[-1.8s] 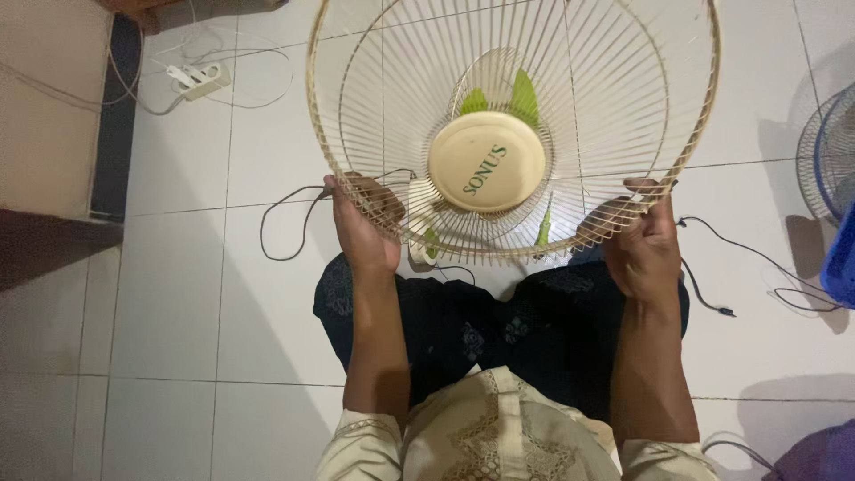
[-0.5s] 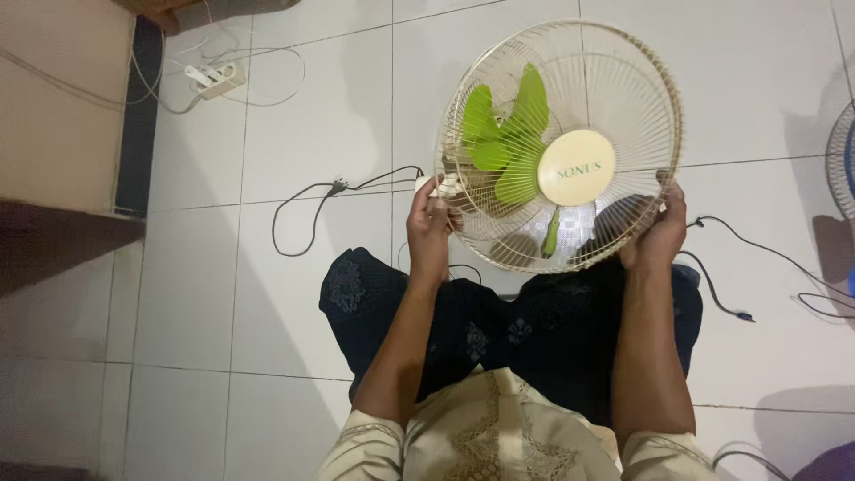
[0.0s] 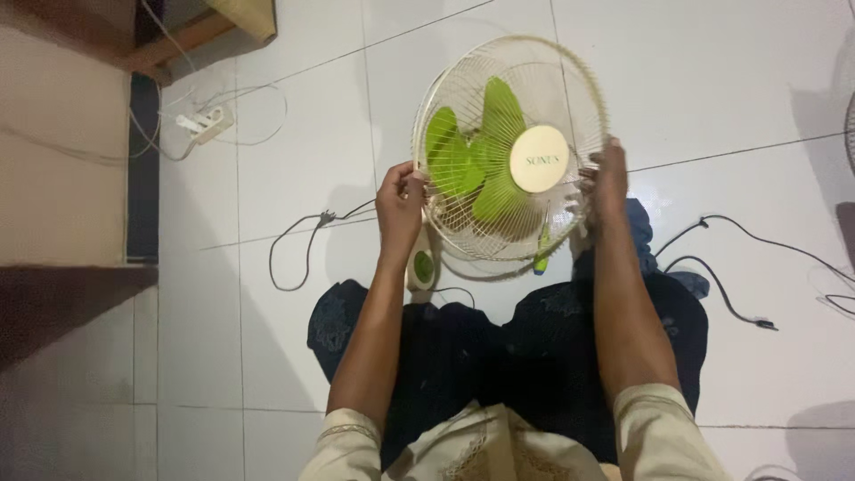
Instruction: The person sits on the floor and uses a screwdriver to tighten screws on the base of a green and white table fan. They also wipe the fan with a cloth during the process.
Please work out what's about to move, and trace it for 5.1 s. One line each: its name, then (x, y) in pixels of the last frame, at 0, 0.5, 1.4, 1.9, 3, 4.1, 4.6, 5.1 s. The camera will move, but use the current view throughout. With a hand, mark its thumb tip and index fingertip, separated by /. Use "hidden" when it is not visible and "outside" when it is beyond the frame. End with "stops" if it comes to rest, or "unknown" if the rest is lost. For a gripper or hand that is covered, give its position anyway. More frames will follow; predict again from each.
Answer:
cream wire front fan grille with SONUS badge: (532, 155) (519, 136) (471, 131) (456, 139) (441, 156) (441, 165) (435, 164) (434, 166)
green and white table fan: (470, 167) (470, 167) (447, 163) (441, 172) (433, 186) (434, 193) stops
left hand: (418, 174)/(421, 166) (424, 138)/(418, 126) (362, 145)/(364, 137) (350, 155)/(355, 150) (337, 175)/(345, 170) (348, 198)/(353, 192) (350, 203)/(352, 191) (351, 214)/(354, 210)
right hand: (616, 138)/(601, 139) (577, 134)/(559, 140) (565, 127)/(550, 122) (558, 131)/(547, 127) (548, 143)/(539, 136) (547, 159)/(539, 151) (534, 166)/(533, 147) (529, 177)/(529, 149)

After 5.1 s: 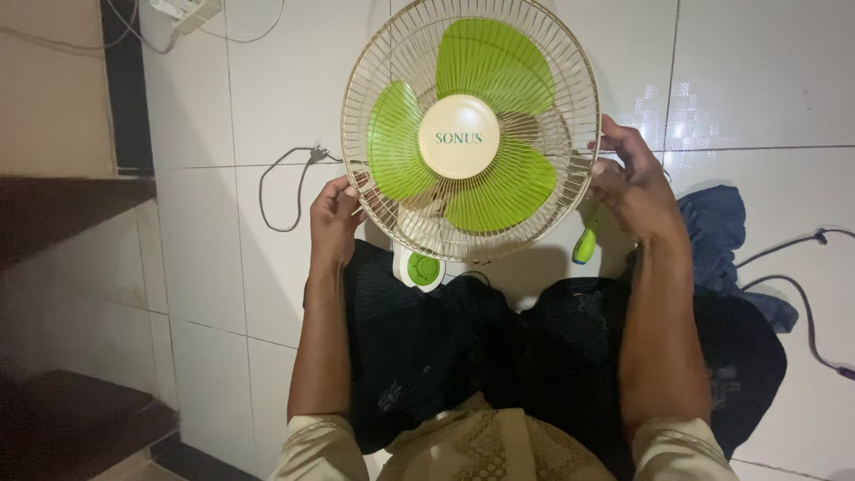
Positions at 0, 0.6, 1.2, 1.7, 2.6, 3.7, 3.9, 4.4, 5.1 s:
cream wire front fan grille with SONUS badge: (461, 135) (463, 136) (462, 134) (460, 131) (463, 136) (471, 143) stops
left hand: (353, 186)/(359, 179) (383, 234)/(377, 214) (418, 258)/(396, 233) (448, 263)/(418, 240) (449, 257)/(428, 251) (450, 268)/(439, 261) (450, 271)/(439, 262) (451, 266)/(447, 267) (446, 278)/(439, 265)
right hand: (589, 167)/(596, 123) (592, 178)/(598, 123) (576, 193)/(599, 121) (567, 204)/(601, 114) (526, 245)/(571, 190) (511, 262)/(572, 208) (507, 257)/(571, 210) (509, 259)/(578, 217) (511, 257)/(576, 217)

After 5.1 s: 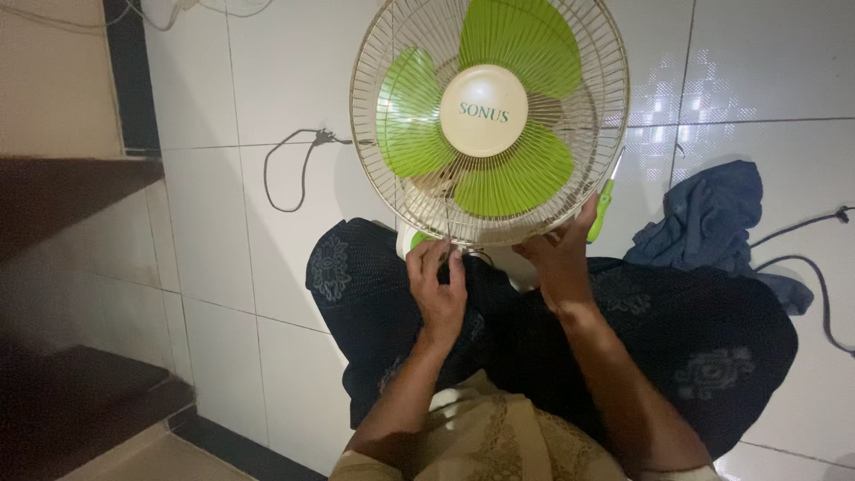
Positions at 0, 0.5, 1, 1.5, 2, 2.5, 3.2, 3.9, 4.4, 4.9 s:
cream wire front fan grille with SONUS badge: (485, 111) (481, 110) (493, 125) (491, 128) (488, 130) (488, 136) (482, 143) (483, 134) stops
green and white table fan: (474, 134) (472, 134) (480, 140) (481, 144) (482, 146) (484, 151) (482, 154) (483, 151) (483, 147) (481, 142)
left hand: (455, 253)/(448, 239) (460, 248)/(449, 236) (455, 252)/(453, 247) (451, 254)/(448, 252) (447, 257)/(442, 251) (447, 258)/(441, 255) (446, 259)/(440, 259) (443, 261)/(439, 261) (442, 260)/(440, 257) (377, 216)/(382, 200)
right hand: (524, 231)/(593, 189) (524, 231)/(583, 187) (515, 238)/(574, 200) (517, 248)/(574, 204) (508, 248)/(568, 212) (512, 258)/(560, 225) (518, 263)/(563, 229) (612, 196)/(651, 170) (635, 115)/(652, 73) (627, 113)/(647, 67)

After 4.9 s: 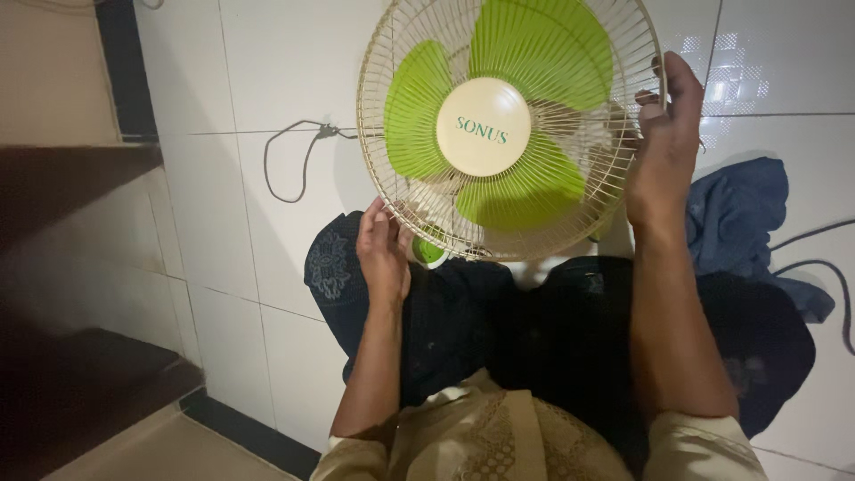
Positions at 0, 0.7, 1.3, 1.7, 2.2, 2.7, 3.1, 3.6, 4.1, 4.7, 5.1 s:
left hand: (381, 216)/(386, 198) (387, 210)/(391, 200) (409, 229)/(414, 219) (408, 234)/(412, 221) (405, 238)/(407, 234) (405, 240)/(413, 226) (406, 236)/(416, 222) (429, 254)/(430, 246) (429, 252)/(425, 249) (412, 234)/(410, 226) (378, 202)/(389, 194)
right hand: (646, 112)/(670, 60) (644, 121)/(663, 72) (650, 122)/(656, 75) (640, 126)/(662, 70) (638, 130)/(667, 75) (648, 128)/(664, 81) (647, 129)/(660, 84) (652, 124)/(659, 79) (646, 126)/(655, 84) (653, 132)/(667, 80) (646, 133)/(665, 80)

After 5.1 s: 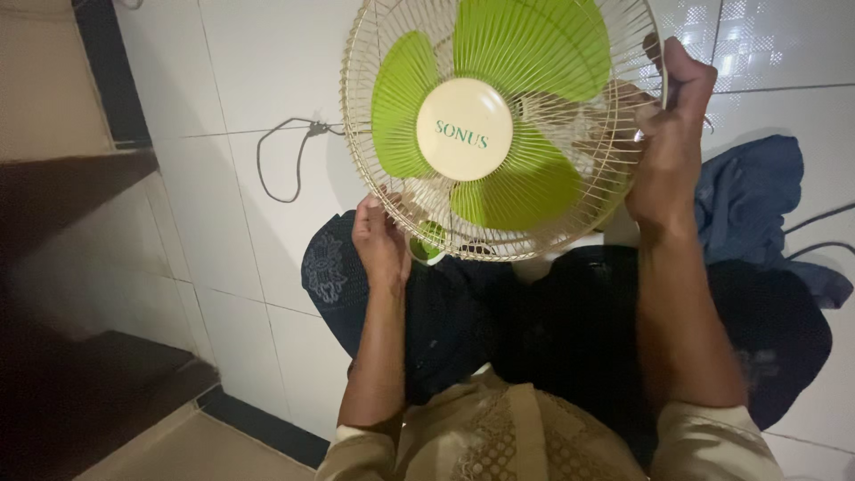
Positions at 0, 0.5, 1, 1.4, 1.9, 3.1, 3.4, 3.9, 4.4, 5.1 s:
cream wire front fan grille with SONUS badge: (469, 127) (475, 125) (479, 132) (481, 129) (494, 139) (500, 152) (503, 154) (512, 164) (516, 157) (516, 146)
green and white table fan: (477, 139) (482, 139) (483, 143) (485, 144) (494, 152) (498, 161) (500, 165) (507, 170) (511, 167) (506, 160)
left hand: (374, 200)/(385, 191) (335, 130)/(357, 105) (337, 111)/(367, 95) (336, 109)/(364, 84) (341, 94)/(370, 90) (379, 13)/(411, 20) (384, 19)/(412, 14) (397, 19)/(421, 7) (366, 54)/(407, 52) (349, 113)/(387, 88)
right hand: (644, 116)/(662, 58) (654, 116)/(672, 54) (654, 114)/(680, 55) (693, 72)/(675, 60) (705, 36)/(678, 60) outside outside/(655, 2) outside outside (729, 70)/(714, 21)

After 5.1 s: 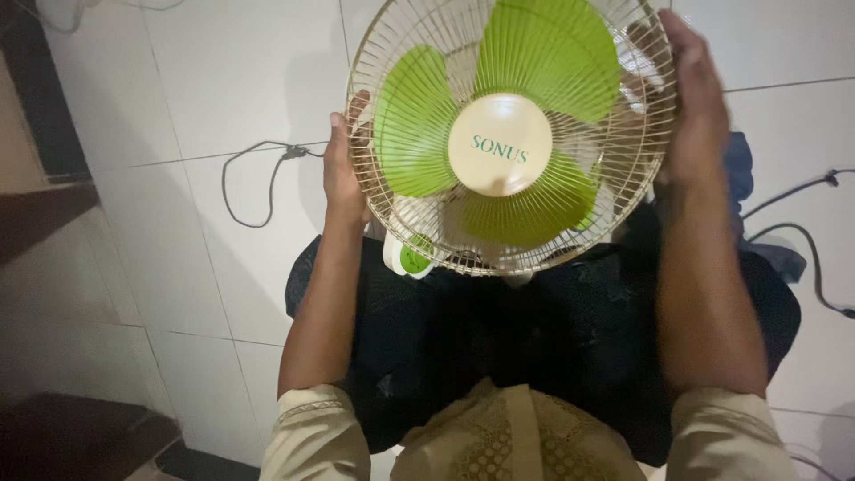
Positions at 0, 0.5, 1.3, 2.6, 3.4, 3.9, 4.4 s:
cream wire front fan grille with SONUS badge: (501, 143) (506, 135) (494, 121) (484, 99) (483, 95) (486, 92) (502, 90)
green and white table fan: (492, 158) (494, 151) (484, 140) (480, 123) (476, 123) (480, 121) (489, 127)
left hand: (334, 118)/(370, 97) (337, 126)/(367, 102) (354, 170)/(365, 139) (414, 222)/(403, 204) (439, 243)/(437, 235) (412, 224)/(395, 201) (369, 160)/(378, 140)
right hand: (693, 57)/(670, 23) (690, 73)/(671, 45) (634, 90)/(653, 33) (671, 92)/(658, 51) (601, 193)/(598, 176) (600, 204)/(618, 173) (634, 171)/(651, 136)

